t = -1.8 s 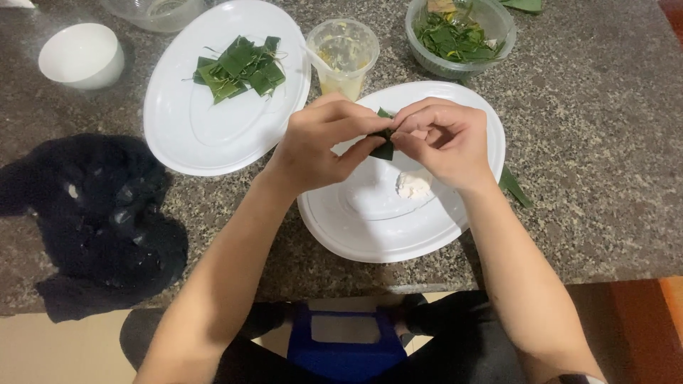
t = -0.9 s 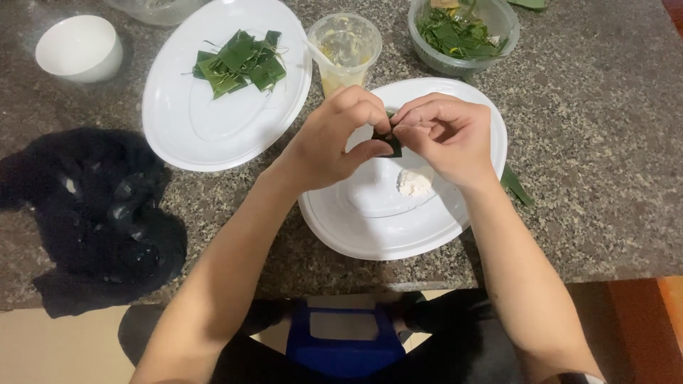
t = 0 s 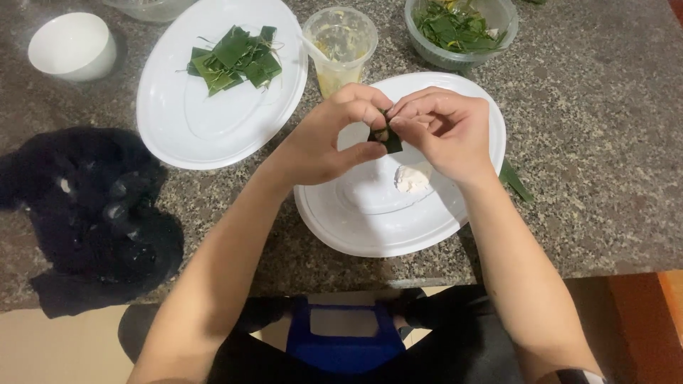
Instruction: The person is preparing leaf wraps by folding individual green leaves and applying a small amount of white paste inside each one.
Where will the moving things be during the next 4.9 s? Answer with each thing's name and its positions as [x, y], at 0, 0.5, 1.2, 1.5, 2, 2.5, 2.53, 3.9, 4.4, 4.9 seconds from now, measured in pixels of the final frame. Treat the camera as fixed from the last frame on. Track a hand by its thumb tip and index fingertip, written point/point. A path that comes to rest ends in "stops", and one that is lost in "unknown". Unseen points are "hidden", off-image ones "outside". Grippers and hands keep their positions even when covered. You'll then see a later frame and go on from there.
small folded and tied green leaf wrap: [386, 133] [386, 129] [387, 121] [388, 127] [395, 133] [394, 130] [394, 130] [397, 129] [394, 139] [393, 147]
left hand: [386, 146]/[384, 127] [387, 117]/[388, 116] [374, 107]/[378, 107] [380, 114]/[380, 114] [386, 119]/[386, 115] [387, 117]/[390, 108] [388, 119]/[391, 108] [398, 128]/[404, 112] [397, 132]/[399, 132] [401, 135]/[404, 126]
right hand: [394, 121]/[401, 118] [403, 119]/[409, 121] [405, 127]/[414, 131] [406, 122]/[413, 128] [400, 125]/[419, 124] [405, 127]/[415, 126] [405, 127]/[415, 125] [395, 127]/[411, 95] [399, 140]/[404, 107] [396, 148]/[401, 109]

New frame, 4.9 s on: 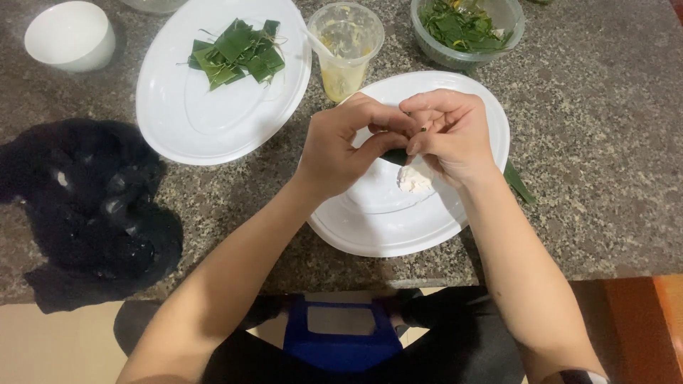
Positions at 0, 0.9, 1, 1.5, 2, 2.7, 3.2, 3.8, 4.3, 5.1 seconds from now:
small folded and tied green leaf wrap: [399, 146] [395, 133] [395, 133] [392, 118] stops
left hand: [409, 134]/[413, 126] [395, 121]/[405, 131] [396, 122]/[405, 131] [394, 116]/[401, 120] [393, 112]/[390, 113] [392, 111]/[391, 110] [390, 113]/[388, 98] [394, 120]/[386, 113] [392, 122]/[381, 112] [390, 116]/[376, 113]
right hand: [401, 148]/[407, 108] [405, 126]/[402, 112] [404, 126]/[400, 111] [403, 112]/[401, 118] [396, 119]/[396, 109] [398, 115]/[402, 111] [402, 113]/[406, 114] [405, 118]/[409, 105] [405, 114]/[408, 120] [419, 111]/[417, 110]

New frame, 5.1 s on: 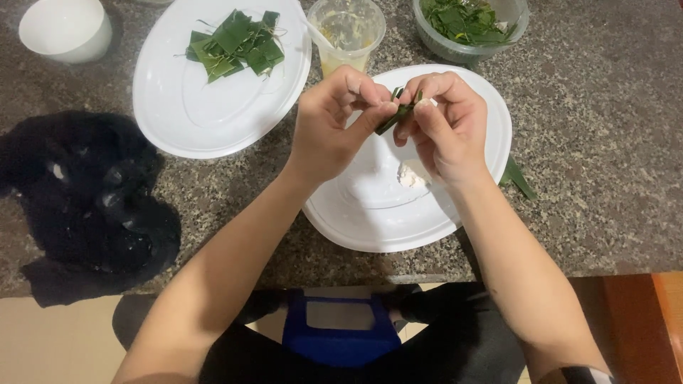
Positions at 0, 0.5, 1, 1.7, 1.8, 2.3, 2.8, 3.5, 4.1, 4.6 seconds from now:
left hand: [391, 109]/[377, 106] [392, 107]/[392, 101] [394, 105]/[391, 106] [380, 101]/[386, 100] [383, 100]/[386, 101] [398, 113]/[384, 101] [395, 108]/[396, 97] [385, 99]/[390, 98] [387, 100]/[394, 101] [396, 111]/[399, 108]
right hand: [421, 104]/[419, 103] [406, 112]/[416, 105] [402, 109]/[403, 103] [400, 110]/[404, 103] [400, 109]/[404, 103] [403, 101]/[411, 103] [406, 103]/[415, 98] [400, 101]/[403, 102] [405, 98]/[406, 102] [407, 102]/[407, 104]

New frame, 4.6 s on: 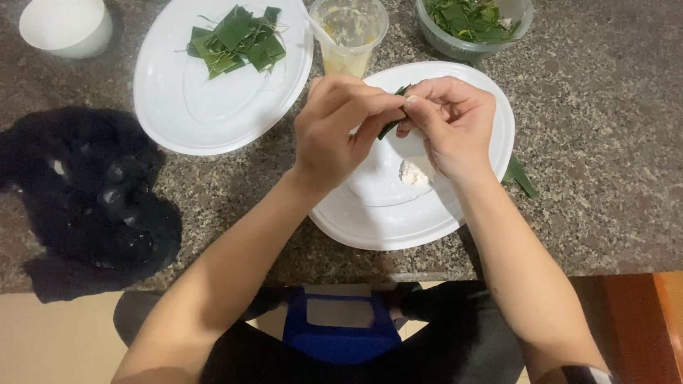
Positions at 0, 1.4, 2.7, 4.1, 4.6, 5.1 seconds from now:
small folded and tied green leaf wrap: [395, 113] [399, 105] [397, 86] [400, 101] [398, 103] [407, 99]
left hand: [398, 108]/[402, 105] [385, 100]/[389, 107] [380, 89]/[379, 82] [381, 98]/[378, 96] [384, 100]/[384, 94] [384, 97]/[386, 94]
right hand: [410, 99]/[410, 101] [423, 99]/[422, 99] [407, 98]/[420, 64] [399, 103]/[405, 88] [396, 104]/[403, 91] [401, 99]/[410, 87]

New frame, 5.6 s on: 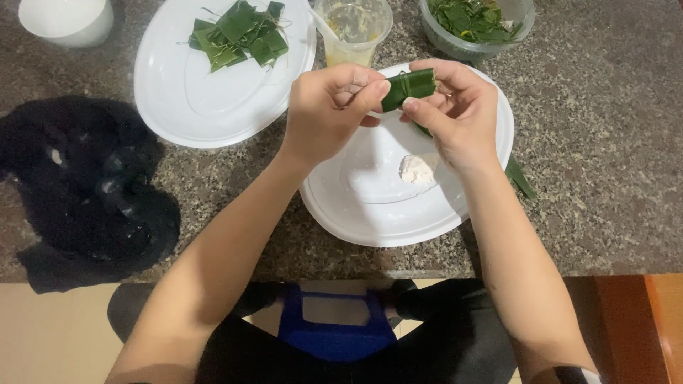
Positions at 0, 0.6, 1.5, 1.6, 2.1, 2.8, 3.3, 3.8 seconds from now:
small folded and tied green leaf wrap: [408, 89] [408, 73] [404, 72] [404, 70] [393, 66] [243, 57] [251, 59] [251, 59]
left hand: [383, 84]/[385, 94] [394, 95]/[390, 95] [404, 100]/[389, 65] [400, 100]/[379, 52] [384, 87]/[368, 49] [227, 59]/[239, 60] [208, 75]/[228, 73] [239, 51]/[234, 55]
right hand: [405, 103]/[414, 70] [420, 86]/[436, 51] [409, 94]/[422, 67] [410, 92]/[423, 68] [404, 95]/[422, 61] [452, 55]/[458, 44] [475, 47]/[483, 38] [467, 51]/[471, 44]

